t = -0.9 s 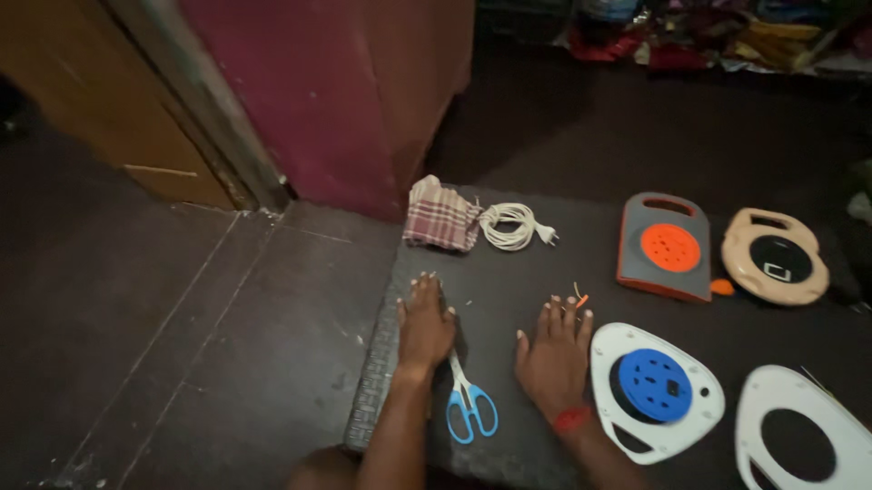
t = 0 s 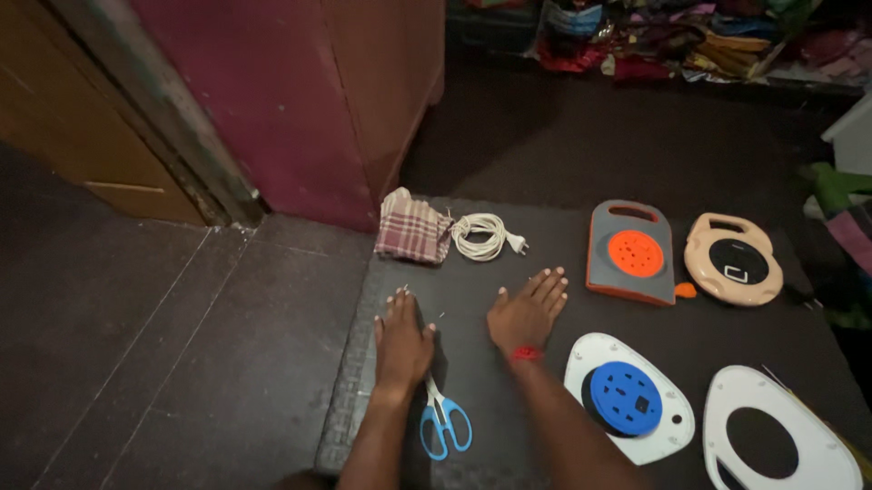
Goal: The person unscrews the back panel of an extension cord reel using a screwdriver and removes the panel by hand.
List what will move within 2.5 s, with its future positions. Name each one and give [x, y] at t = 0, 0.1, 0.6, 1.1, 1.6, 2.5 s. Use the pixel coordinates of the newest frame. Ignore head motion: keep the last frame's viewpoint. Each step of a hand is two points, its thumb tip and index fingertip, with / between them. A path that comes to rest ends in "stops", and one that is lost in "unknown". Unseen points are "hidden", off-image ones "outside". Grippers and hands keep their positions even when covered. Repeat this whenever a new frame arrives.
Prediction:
small orange wire scraps: [546, 266] [545, 262] [544, 243] [551, 235] [558, 226] [563, 221]
right hand: [503, 291]/[550, 272] [509, 281]/[549, 259] [518, 265]/[557, 238] [506, 270]/[549, 247] [534, 255]/[566, 226] [491, 261]/[490, 222]

